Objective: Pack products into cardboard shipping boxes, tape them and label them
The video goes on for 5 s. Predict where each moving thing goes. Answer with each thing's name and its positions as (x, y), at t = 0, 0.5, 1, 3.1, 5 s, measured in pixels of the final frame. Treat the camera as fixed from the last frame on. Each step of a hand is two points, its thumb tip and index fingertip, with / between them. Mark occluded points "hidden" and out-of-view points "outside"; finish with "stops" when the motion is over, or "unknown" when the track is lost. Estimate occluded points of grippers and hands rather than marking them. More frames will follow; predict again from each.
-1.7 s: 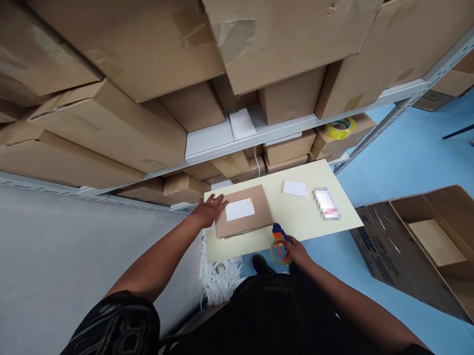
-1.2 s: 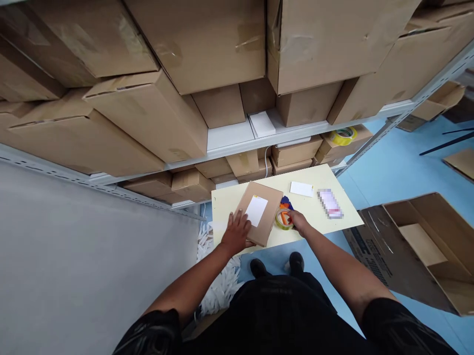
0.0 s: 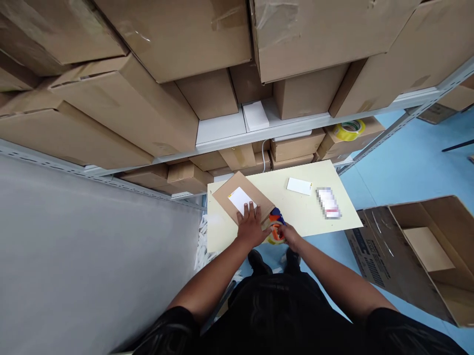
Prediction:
orange and blue tape dispenser: (275, 228) (271, 208) (274, 228) (274, 239) hidden
left hand: (270, 229)/(259, 206) (263, 222)/(257, 199) (278, 206)/(263, 191) (279, 213)/(266, 193) (268, 219)/(262, 195)
right hand: (276, 228)/(275, 227) (273, 214)/(272, 209) (272, 229)/(272, 224) (275, 246)/(274, 238) unknown

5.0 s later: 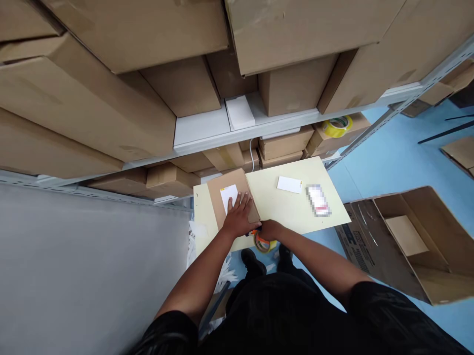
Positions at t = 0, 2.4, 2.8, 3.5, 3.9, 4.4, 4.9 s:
brown cardboard shipping box: (233, 200) (242, 195) (242, 201) (240, 205) (232, 205) stops
left hand: (259, 223)/(253, 198) (211, 221)/(213, 210) (213, 227)/(214, 213) (235, 213)/(240, 210) (286, 190)/(285, 188) (290, 191)/(291, 184) (289, 185)/(290, 185)

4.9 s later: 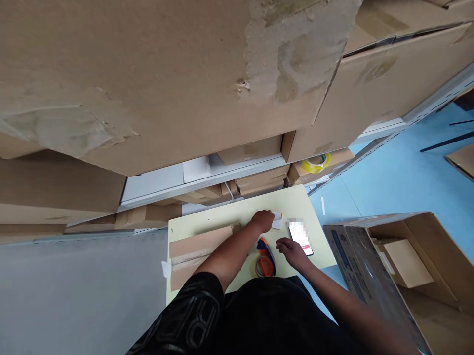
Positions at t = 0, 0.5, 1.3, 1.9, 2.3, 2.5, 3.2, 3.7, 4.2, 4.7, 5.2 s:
white adhesive label: (275, 220) (265, 215) (254, 218) (242, 218) (245, 208) (231, 221) (176, 305) (157, 332) outside (152, 345) (154, 339)
left hand: (269, 223)/(271, 221) (267, 225)/(263, 215) (249, 219)/(245, 212) (241, 218)/(238, 212) (233, 217)/(232, 220) (217, 238)/(218, 239) (118, 345)/(130, 332) outside outside outside outside
right hand: (279, 243)/(275, 244) (268, 227)/(264, 215) (263, 228)/(257, 214) (264, 229)/(258, 216) (263, 227)/(259, 214) (248, 231)/(246, 227) (143, 348)/(160, 328) outside outside outside outside

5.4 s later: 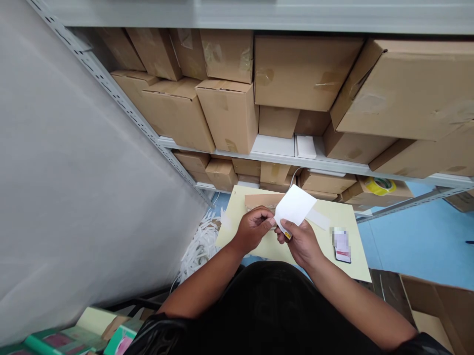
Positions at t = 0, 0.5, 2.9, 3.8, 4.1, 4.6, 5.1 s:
white adhesive label: (295, 209) (279, 210) (272, 204) (270, 206) (268, 209) (268, 209) (267, 214)
right hand: (281, 219)/(282, 218) (285, 217)/(292, 209) (288, 210)/(289, 208) (283, 212)/(278, 209) (280, 215)/(277, 213) (292, 214)/(292, 209) unknown

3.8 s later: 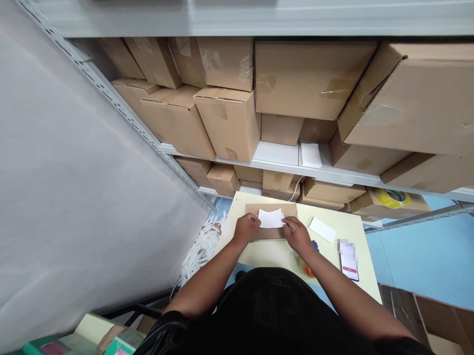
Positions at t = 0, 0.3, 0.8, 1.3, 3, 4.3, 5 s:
brown cardboard shipping box: (271, 221) (271, 221) (270, 221) (272, 226) outside outside outside
white adhesive label: (271, 218) (269, 220) (270, 220) (269, 226) outside outside outside
left hand: (258, 222)/(258, 223) (257, 223)/(256, 225) (252, 228)/(249, 220) (252, 230)/(248, 219) unknown
right hand: (285, 225)/(280, 221) (282, 227)/(279, 225) (295, 227)/(295, 221) unknown

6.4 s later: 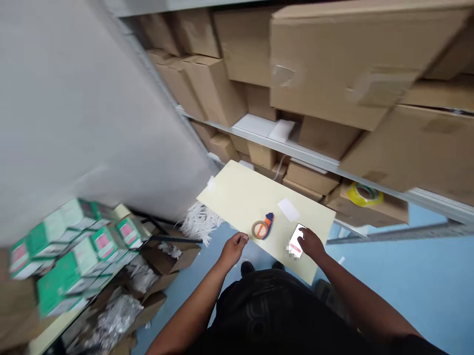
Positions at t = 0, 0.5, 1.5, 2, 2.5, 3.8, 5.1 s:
green and pink product box: (104, 243) (104, 243) (104, 243) (90, 252) (90, 257) (192, 195) (227, 185)
left hand: (247, 237)/(249, 240) (181, 259)/(186, 254) (82, 275)/(86, 272) (95, 261)/(100, 260) (73, 268)/(87, 266) (186, 215)/(187, 197) (220, 183)/(224, 180)
right hand: (301, 237)/(298, 230) (243, 226)/(243, 220) (121, 244)/(127, 242) unknown

